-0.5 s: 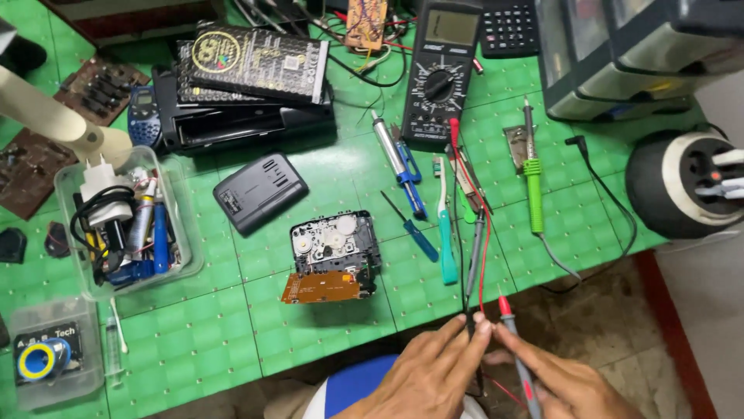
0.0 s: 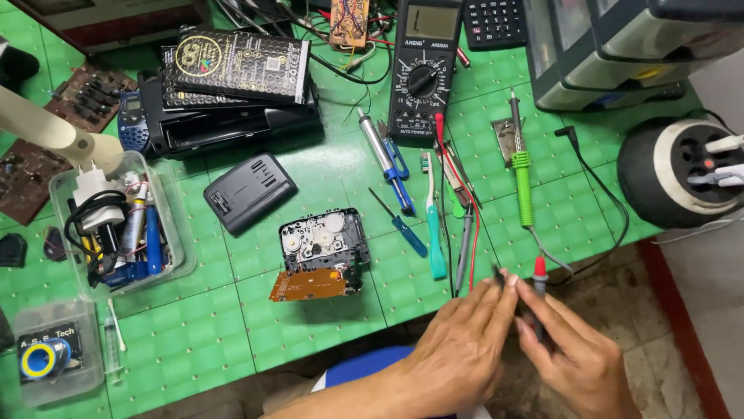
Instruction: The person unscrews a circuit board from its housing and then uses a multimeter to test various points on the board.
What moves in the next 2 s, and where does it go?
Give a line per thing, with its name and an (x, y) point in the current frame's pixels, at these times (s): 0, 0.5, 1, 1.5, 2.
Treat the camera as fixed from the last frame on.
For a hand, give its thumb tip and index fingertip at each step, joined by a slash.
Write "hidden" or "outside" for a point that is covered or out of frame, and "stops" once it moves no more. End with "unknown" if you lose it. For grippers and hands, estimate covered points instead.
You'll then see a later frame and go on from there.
red multimeter probe: (539, 297) (521, 238) (505, 189) (476, 182) (462, 185)
black multimeter probe: (523, 308) (500, 241) (481, 186) (461, 186) (447, 187)
left hand: (492, 356)/(515, 285) (405, 360)/(417, 338) (367, 348)/(379, 331) (316, 343)/(326, 328) (309, 330)/(286, 294)

